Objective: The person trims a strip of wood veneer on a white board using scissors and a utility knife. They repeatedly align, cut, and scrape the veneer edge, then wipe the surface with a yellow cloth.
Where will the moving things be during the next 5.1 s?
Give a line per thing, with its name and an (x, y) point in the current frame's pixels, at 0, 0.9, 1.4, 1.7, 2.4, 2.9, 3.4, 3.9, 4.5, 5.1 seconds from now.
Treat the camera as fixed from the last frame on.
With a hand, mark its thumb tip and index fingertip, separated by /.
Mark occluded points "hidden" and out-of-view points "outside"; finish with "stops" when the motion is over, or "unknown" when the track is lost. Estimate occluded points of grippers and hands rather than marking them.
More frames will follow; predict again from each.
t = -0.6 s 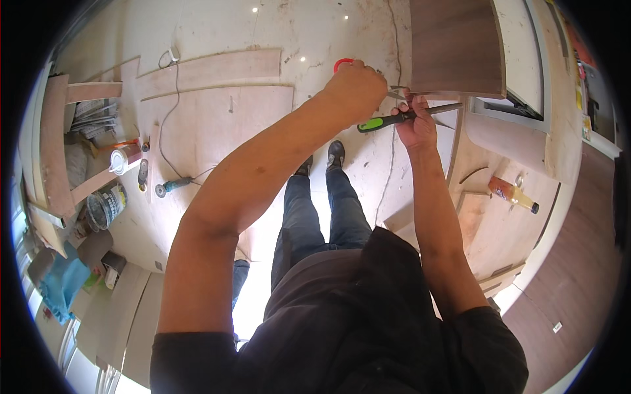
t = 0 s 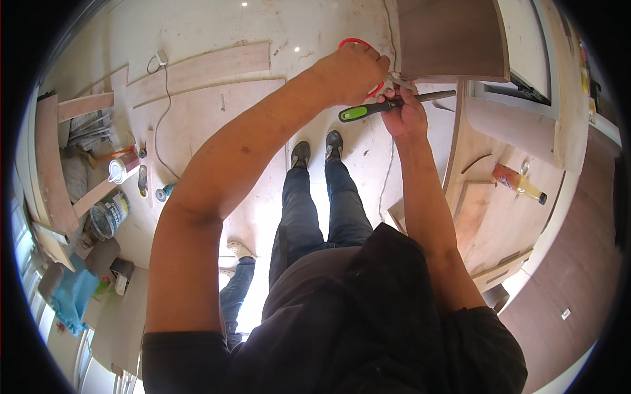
red-handled scissors: (383, 75) (376, 70) (372, 68) (334, 91) (481, 159) (489, 158) stops
metal file with green and black handle: (396, 103) (395, 100) (392, 98) (393, 129) (454, 255) (507, 260) (465, 177) (451, 165) (477, 154) (520, 164)
left hand: (357, 82)/(379, 64) (348, 77)/(366, 65) (350, 73)/(361, 63) (320, 96)/(326, 87) (471, 160)/(467, 155) (474, 249)/(492, 221) (455, 185)/(430, 135) (451, 153)/(419, 108) (469, 137)/(446, 101) (499, 155)/(489, 149)
right hand: (404, 84)/(404, 74) (397, 80)/(398, 77) (393, 75)/(391, 72) (391, 108)/(390, 106) (466, 241)/(463, 236) (500, 241)/(498, 228) (492, 111)/(509, 77) (442, 87)/(476, 57) (386, 98)/(395, 63) (490, 183)/(491, 132)

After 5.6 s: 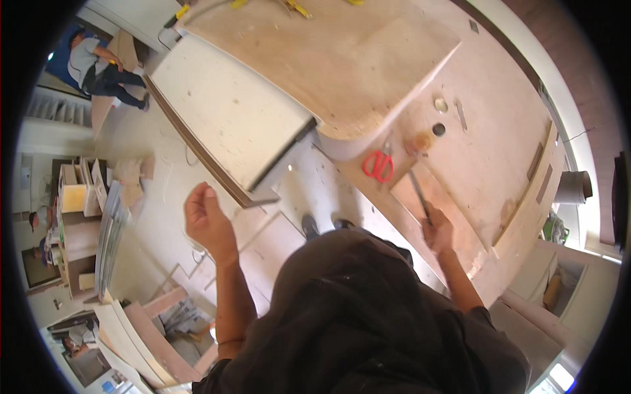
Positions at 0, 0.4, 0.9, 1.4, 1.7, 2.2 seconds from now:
metal file with green and black handle: (424, 205) (459, 208) (455, 213) (455, 213) (455, 213) hidden
white drawer with dark wood front: (227, 118) (221, 100) (238, 87) (247, 81) (239, 67) (239, 67)
left hand: (213, 187)/(209, 181) (247, 168)/(239, 160) (277, 137)/(269, 128) (192, 95)/(193, 94) (188, 66)/(190, 67) (228, 27)/(228, 23)
right hand: (427, 221)/(428, 202) (462, 219)/(467, 208) (365, 179)/(364, 165) (285, 143)/(287, 121) (304, 151)/(310, 143) (308, 169)/(313, 160)

